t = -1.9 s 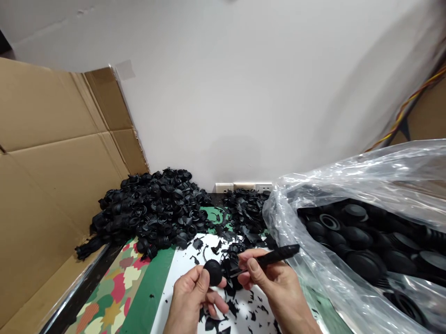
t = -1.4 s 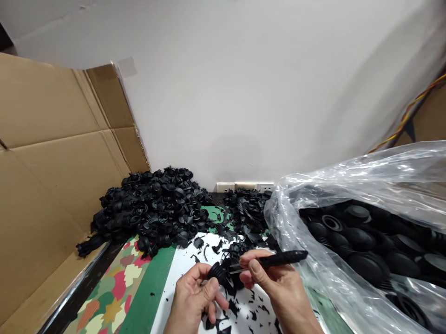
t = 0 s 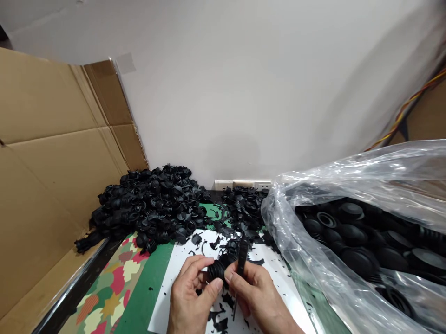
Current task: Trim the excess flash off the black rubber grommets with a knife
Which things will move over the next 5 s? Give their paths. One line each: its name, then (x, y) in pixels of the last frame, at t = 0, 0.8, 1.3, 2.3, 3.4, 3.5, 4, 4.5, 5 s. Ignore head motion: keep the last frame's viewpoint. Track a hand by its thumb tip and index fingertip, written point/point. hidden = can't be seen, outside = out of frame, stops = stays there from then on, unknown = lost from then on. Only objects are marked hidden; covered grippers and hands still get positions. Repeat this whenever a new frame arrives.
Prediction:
black-handled trimming tool: (241, 267) (239, 266) (258, 267) (271, 253) (252, 285) (254, 301) (275, 253) (269, 262) (259, 277)
black ribbed rubber grommet: (216, 273) (211, 276) (211, 279) (217, 284) (213, 288) (214, 290) (220, 288) stops
left hand: (217, 279)/(214, 263) (220, 279)/(215, 274) (218, 281)/(218, 278) (218, 291)/(218, 281) (223, 291)/(219, 287) (225, 293)/(221, 290) (223, 298)/(224, 285) (218, 295)/(219, 285) (220, 295)/(220, 287)
right hand: (223, 266)/(229, 283) (222, 266)/(226, 282) (231, 270)/(229, 265) (244, 255)/(242, 258) (227, 285)/(226, 290) (226, 292)/(221, 299) (249, 251)/(247, 252) (243, 266)/(240, 265) (233, 281)/(231, 281)

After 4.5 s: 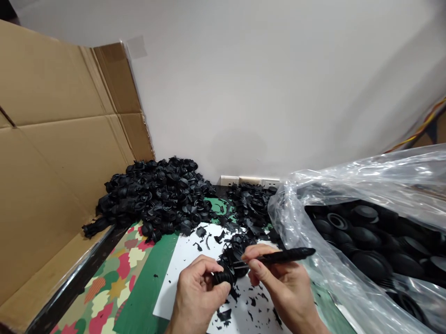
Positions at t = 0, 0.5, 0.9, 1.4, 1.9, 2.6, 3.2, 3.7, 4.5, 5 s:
black-handled trimming tool: (277, 257) (268, 271) (250, 315) (284, 241) (277, 257) (269, 275) (277, 267) (275, 256) (272, 268) (278, 246)
black ribbed rubber grommet: (222, 278) (222, 279) (221, 281) (227, 284) (226, 282) (223, 281) (228, 288) (226, 282) (229, 288) (225, 281)
left hand: (223, 285)/(224, 275) (225, 285)/(225, 277) (232, 290)/(229, 286) (227, 289)/(229, 280) (225, 290)/(228, 279) (226, 286)/(227, 280) (231, 294)/(234, 287) (227, 290)/(230, 279) (234, 299)/(234, 287) (226, 289)/(226, 278)
right hand: (250, 259)/(247, 258) (241, 272)/(238, 272) (238, 286)/(226, 293) (260, 240)/(257, 245) (253, 258)/(246, 261) (239, 279)/(237, 277) (253, 258)/(247, 260) (251, 261)/(246, 259) (244, 271)/(242, 274) (254, 246)/(253, 247)

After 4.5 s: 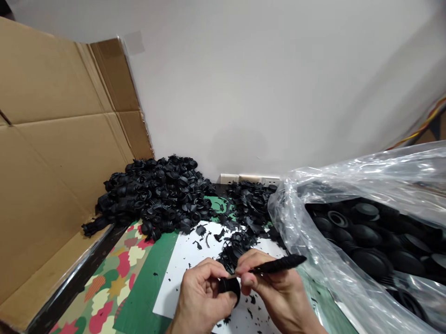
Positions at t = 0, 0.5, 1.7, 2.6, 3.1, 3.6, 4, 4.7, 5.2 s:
black-handled trimming tool: (272, 266) (278, 244) (242, 268) (248, 255) (245, 255) (280, 251) (261, 260) (265, 264) (279, 250)
black ribbed rubber grommet: (229, 287) (225, 279) (218, 267) (220, 269) (219, 269) (215, 272) (212, 273) (214, 275) (217, 273)
left hand: (234, 297)/(234, 285) (225, 288)/(226, 276) (213, 252)/(219, 275) (226, 274)/(220, 259) (225, 272)/(220, 263) (221, 275)/(220, 266) (222, 276)/(220, 269) (225, 277)/(222, 270) (222, 279)/(220, 266)
right hand: (244, 269)/(241, 273) (254, 245)/(252, 245) (224, 274)/(224, 280) (229, 263)/(236, 277) (227, 263)/(235, 278) (257, 253)/(246, 245) (236, 265)/(236, 259) (238, 272)/(236, 270) (251, 249)/(248, 248)

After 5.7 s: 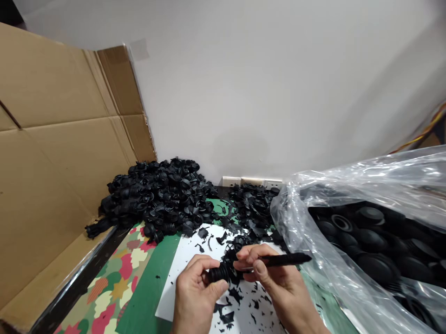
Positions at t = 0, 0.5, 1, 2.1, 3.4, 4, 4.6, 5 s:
black-handled trimming tool: (276, 261) (270, 257) (249, 257) (278, 240) outside (283, 231) (284, 255) (278, 259)
black ribbed rubber grommet: (218, 274) (217, 273) (217, 273) (248, 249) hidden hidden hidden hidden
black ribbed rubber grommet: hidden hidden hidden (235, 267) (235, 267) (237, 256) (227, 252) (229, 256)
left hand: (224, 282)/(222, 268) (221, 278)/(221, 269) (222, 276)/(218, 269) (208, 251)/(213, 259) (196, 262)/(199, 263) (233, 261)/(234, 251) (229, 252)/(220, 243) (236, 262)/(224, 246)
right hand: (253, 258)/(246, 263) (248, 259)/(245, 266) (235, 264)/(237, 276) (261, 251)/(267, 264) outside/(444, 263) (267, 229)/(257, 237) (253, 251)/(250, 246) (247, 252)/(247, 253)

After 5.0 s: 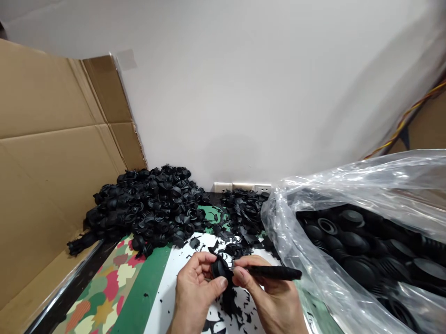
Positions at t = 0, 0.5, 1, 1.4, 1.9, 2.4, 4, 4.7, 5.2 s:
black-handled trimming tool: (268, 272) (279, 254) (272, 266) (244, 261) (232, 275) (246, 231) (227, 277) (243, 236) (251, 253)
black ribbed rubber grommet: (220, 270) (217, 280) (212, 268) (216, 271) (212, 273) (204, 275) (211, 299) (210, 300) (197, 290)
left hand: (227, 277)/(215, 259) (220, 277)/(214, 269) (212, 264)/(205, 249) (216, 268)/(211, 259) (221, 271)/(211, 270) (212, 275)/(204, 268) (217, 301)/(214, 291) (214, 316)/(204, 305) (207, 296)/(191, 277)
right hand: (238, 266)/(237, 266) (255, 250)/(254, 254) (242, 265)/(241, 266) (239, 266)/(229, 261) (226, 273)/(223, 281) (240, 232)/(246, 243) (215, 281)/(222, 296) (233, 235)/(236, 248) (239, 252)/(238, 253)

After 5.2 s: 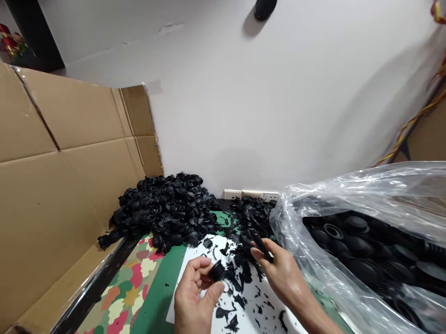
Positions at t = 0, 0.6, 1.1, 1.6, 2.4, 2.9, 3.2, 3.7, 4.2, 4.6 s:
black-handled trimming tool: (262, 248) (268, 254) (257, 262) (257, 259) (251, 259) (255, 260) (255, 260) (275, 248) (278, 257) (273, 260)
black ribbed rubber grommet: (217, 272) (221, 270) (236, 271) (239, 274) (232, 271) (232, 273) (232, 274) (228, 277) stops
left hand: (225, 277)/(210, 263) (220, 267)/(214, 257) (232, 286)/(227, 253) (241, 285)/(239, 264) (234, 279)/(238, 265) (241, 283)/(234, 266) (237, 281)/(234, 266) (232, 279)/(234, 274) (231, 280)/(233, 268) (231, 281)/(234, 270)
right hand: (252, 246)/(250, 249) (255, 249)/(256, 254) (237, 266)/(248, 278) (245, 257)/(253, 282) (239, 260)/(246, 280) (239, 263)/(247, 283) (239, 262)/(246, 282) (271, 241)/(254, 248) (252, 259)/(251, 263) (246, 261)/(245, 265)

